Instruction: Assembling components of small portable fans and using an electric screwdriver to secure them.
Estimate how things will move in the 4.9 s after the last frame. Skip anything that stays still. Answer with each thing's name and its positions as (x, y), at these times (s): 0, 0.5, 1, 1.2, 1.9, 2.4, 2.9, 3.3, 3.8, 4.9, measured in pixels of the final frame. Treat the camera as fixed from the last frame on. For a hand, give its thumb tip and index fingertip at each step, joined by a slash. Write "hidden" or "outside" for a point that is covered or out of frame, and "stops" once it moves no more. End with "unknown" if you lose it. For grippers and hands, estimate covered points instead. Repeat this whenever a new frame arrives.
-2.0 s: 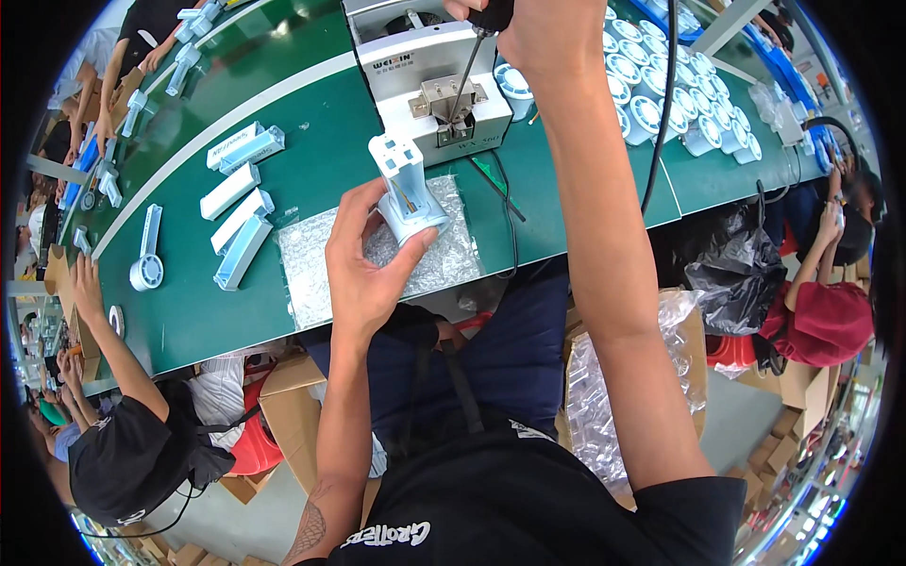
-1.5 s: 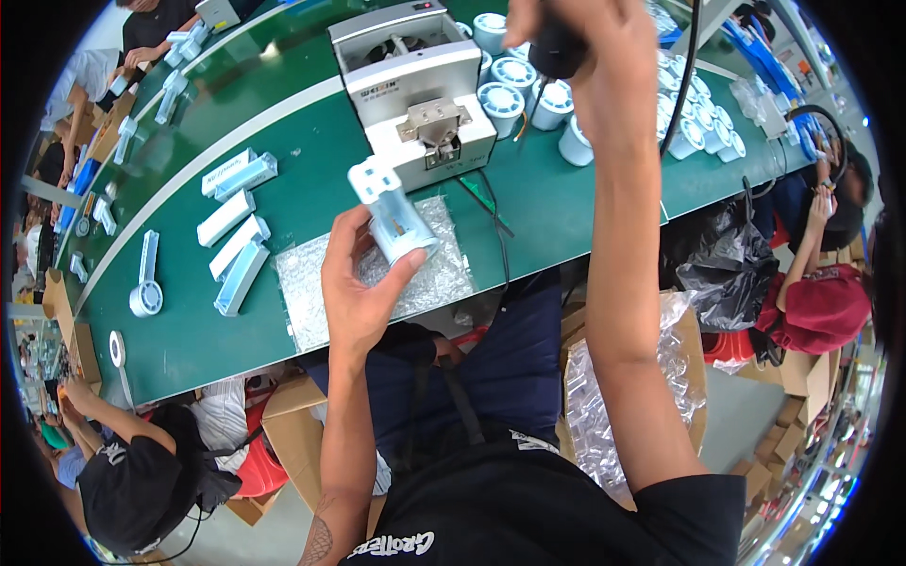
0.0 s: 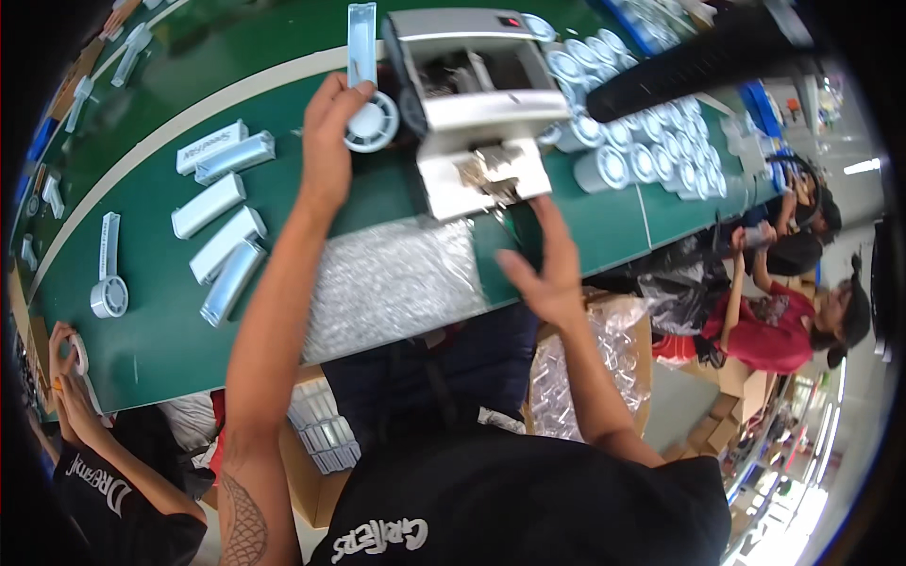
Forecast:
black electric screwdriver: (694, 68) (616, 64) (680, 98) (673, 113) (714, 122) (597, 73) (664, 97) (721, 146) (668, 115) (731, 55)
light blue portable fan assembly: (367, 96) (364, 73) (323, 37) (352, 170) (442, 240) (433, 232) (426, 230) (442, 220) (450, 225) (441, 221)
silver screw feeder machine: (474, 113) (512, 140) stops
left hand: (360, 74)/(379, 80) (361, 60)/(378, 63) (332, 34)/(320, 25) (380, 177)/(379, 138) (455, 255)/(446, 223) (455, 262)/(435, 219) (443, 266)/(417, 209) (458, 271)/(426, 219) (465, 273)/(433, 223) (456, 272)/(424, 225)
right hand: (519, 242)/(553, 193) (666, 60)/(692, 37) (817, 191)/(756, 155) (833, 216)/(755, 138) (842, 260)/(743, 175) unknown

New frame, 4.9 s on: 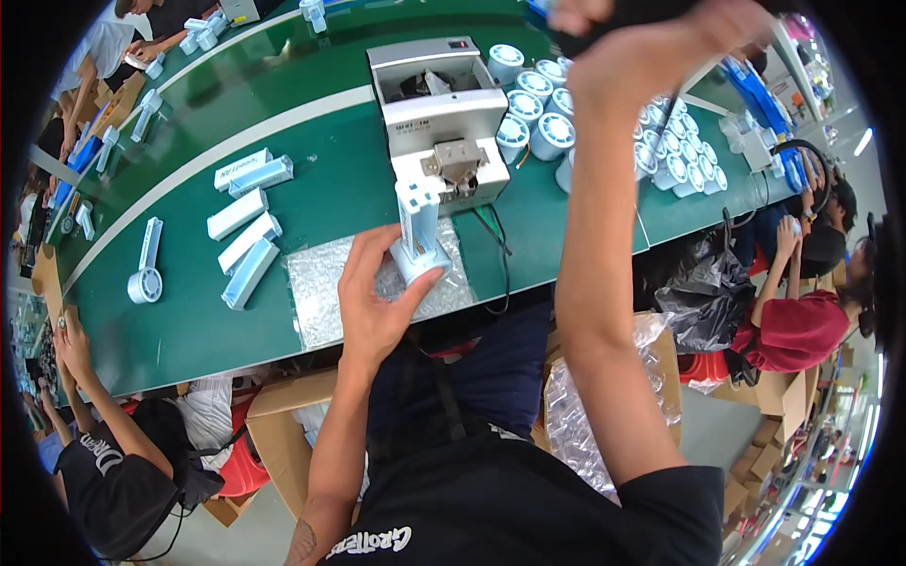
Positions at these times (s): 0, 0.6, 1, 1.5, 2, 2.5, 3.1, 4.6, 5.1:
black electric screwdriver: (623, 14) (538, 69) (503, 86) (595, 84) (506, 117) (505, 94) (516, 94) hidden outside

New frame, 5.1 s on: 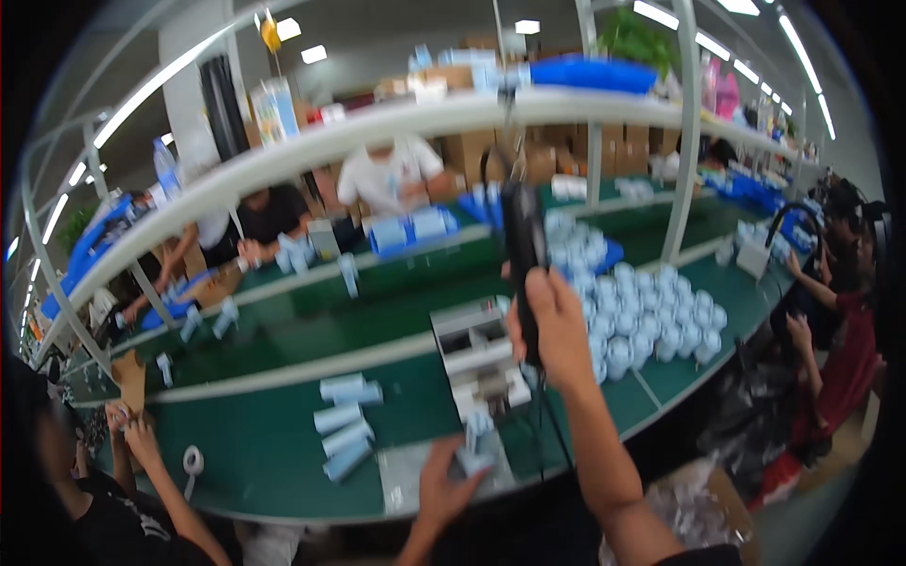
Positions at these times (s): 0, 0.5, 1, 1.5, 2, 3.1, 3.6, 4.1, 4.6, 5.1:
black electric screwdriver: (525, 255) (559, 301) (525, 312) (501, 323) (545, 326) (546, 338) (474, 361) (533, 309) (490, 330) (510, 361)
right hand: (533, 268)/(506, 277) (573, 254)/(522, 294) (552, 254)/(503, 290) (513, 261)/(479, 299) (583, 283)/(496, 334) (549, 333)/(467, 346) (505, 327)/(455, 383) (589, 247)/(525, 284) (512, 254)/(472, 301) (579, 308)/(493, 342)

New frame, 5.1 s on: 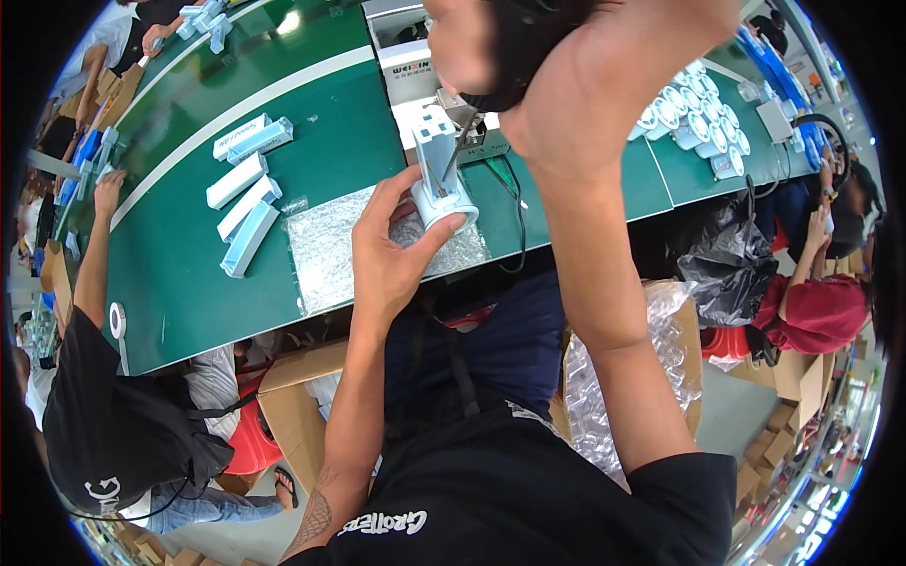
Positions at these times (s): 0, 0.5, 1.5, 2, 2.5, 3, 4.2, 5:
black electric screwdriver: (524, 42) (478, 28) (536, 2) stops
light blue portable fan assembly: (440, 177) (427, 168) (217, 223) (161, 220) (157, 233) stops
light blue fan handle: (249, 238) (249, 238) (249, 238) (249, 238) (249, 243) (311, 203) (409, 196) (324, 169)
round light blue fan head: hidden hidden hidden hidden hidden hidden (466, 230) (429, 230)
left hand: (461, 220)/(432, 172) (449, 216)/(418, 169) (244, 246)/(228, 212) (169, 226)/(160, 220) (270, 244)/(248, 235) (317, 225)/(306, 202) (441, 207)/(428, 188) (313, 171)/(354, 153)

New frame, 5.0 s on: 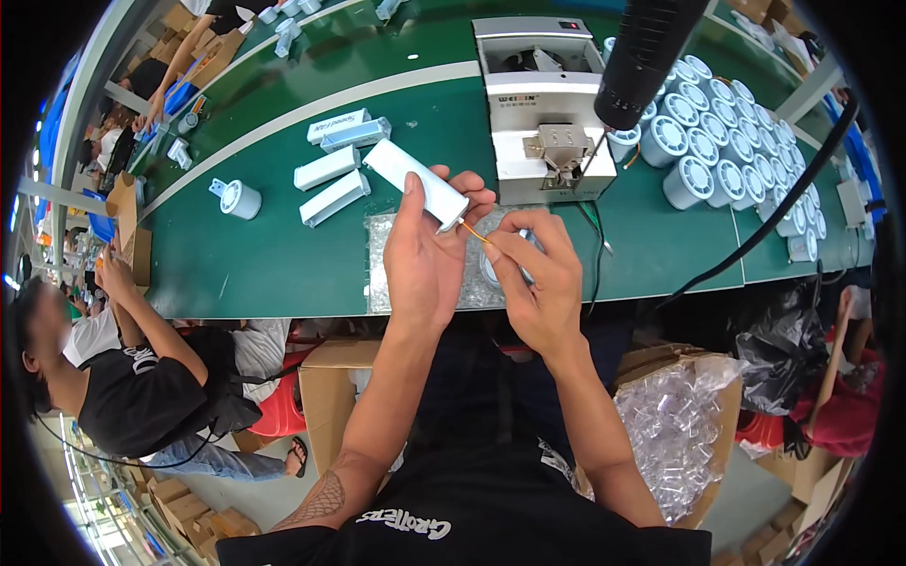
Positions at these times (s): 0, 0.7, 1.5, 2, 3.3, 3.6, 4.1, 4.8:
light blue fan handle: (416, 184) (530, 192) (538, 193) (439, 173) hidden hidden (468, 149) (550, 224)
round light blue fan head: (507, 262) (547, 259) (507, 236) hidden hidden hidden hidden (525, 248)
left hand: (405, 181)/(448, 171) (532, 221)/(507, 187) (522, 262)/(500, 197) (493, 235)/(477, 201) (587, 236)/(585, 186) (606, 255)/(607, 209) (478, 227)/(469, 201) (539, 270)/(530, 207)
right hand: (493, 253)/(495, 243) (545, 242)/(543, 201) (532, 221)/(537, 175) (490, 218)/(493, 186) (483, 167)/(506, 148) (468, 162)/(492, 146) (480, 212)/(524, 156) (535, 247)/(541, 199)

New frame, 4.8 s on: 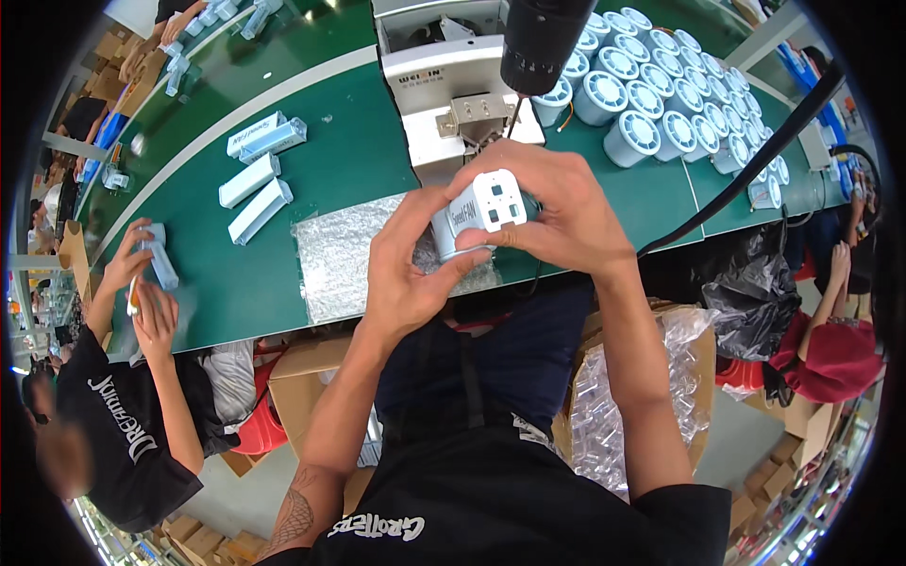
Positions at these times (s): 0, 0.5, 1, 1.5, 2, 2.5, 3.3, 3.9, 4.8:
black electric screwdriver: (542, 35) outside outside outside (515, 48) (502, 61) (557, 19) (491, 74) (439, 79)
light blue fan handle: (486, 207) (474, 204) (445, 196) (441, 180) (446, 174) (450, 169) (425, 171) (449, 176) (438, 191)
round light blue fan head: (459, 238) (463, 246) (437, 232) (433, 227) (435, 225) (439, 221) (435, 224) (441, 227) (440, 228)
left hand: (478, 258)/(458, 194) (481, 256)/(455, 203) (464, 244)/(432, 194) (461, 240)/(426, 187) (462, 236)/(426, 187) (463, 233)/(426, 183) (458, 239)/(422, 185) (466, 243)/(432, 186) (463, 244)/(427, 191)
right hand: (465, 240)/(464, 189) (532, 24)/outside unknown

